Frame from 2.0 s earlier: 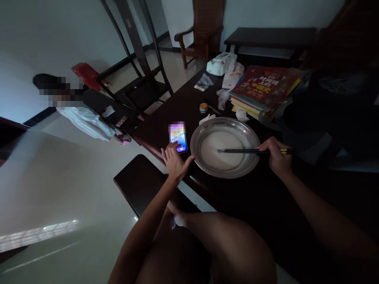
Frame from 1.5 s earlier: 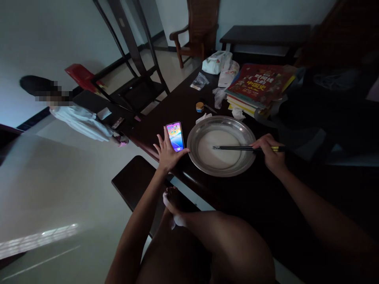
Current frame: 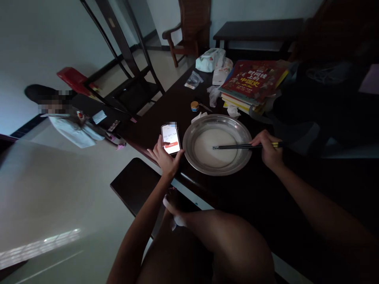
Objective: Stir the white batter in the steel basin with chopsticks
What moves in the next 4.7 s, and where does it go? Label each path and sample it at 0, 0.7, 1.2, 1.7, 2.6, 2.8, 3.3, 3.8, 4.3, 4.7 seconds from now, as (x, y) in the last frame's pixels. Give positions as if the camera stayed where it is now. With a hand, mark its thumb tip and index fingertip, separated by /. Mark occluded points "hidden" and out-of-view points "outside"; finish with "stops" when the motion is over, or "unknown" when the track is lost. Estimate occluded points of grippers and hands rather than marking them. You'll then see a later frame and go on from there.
pair of black chopsticks with gold ends: (248, 146) (248, 146) (246, 145) (245, 148) (242, 150) (247, 150) (244, 150) (241, 153) (246, 150) (241, 151)
left hand: (181, 147)/(160, 136) (167, 152)/(172, 148) (163, 145)/(158, 135) (163, 138)/(162, 130) (182, 148)/(190, 142) stops
right hand: (259, 136)/(251, 148) (261, 135)/(252, 147) (259, 136)/(250, 147) (259, 136)/(251, 148) (255, 139)/(247, 149) (259, 139)/(251, 151) (258, 141)/(249, 152) (255, 141)/(247, 152) (259, 140)/(249, 152) (253, 141)/(246, 151)

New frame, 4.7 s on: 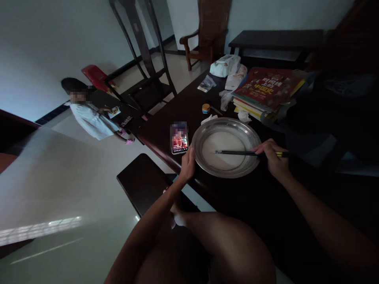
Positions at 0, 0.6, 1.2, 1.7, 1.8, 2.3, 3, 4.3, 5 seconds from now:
pair of black chopsticks with gold ends: (252, 153) (251, 154) (252, 153) (256, 153) (252, 152) (255, 154) (252, 152) (260, 152) (255, 155)

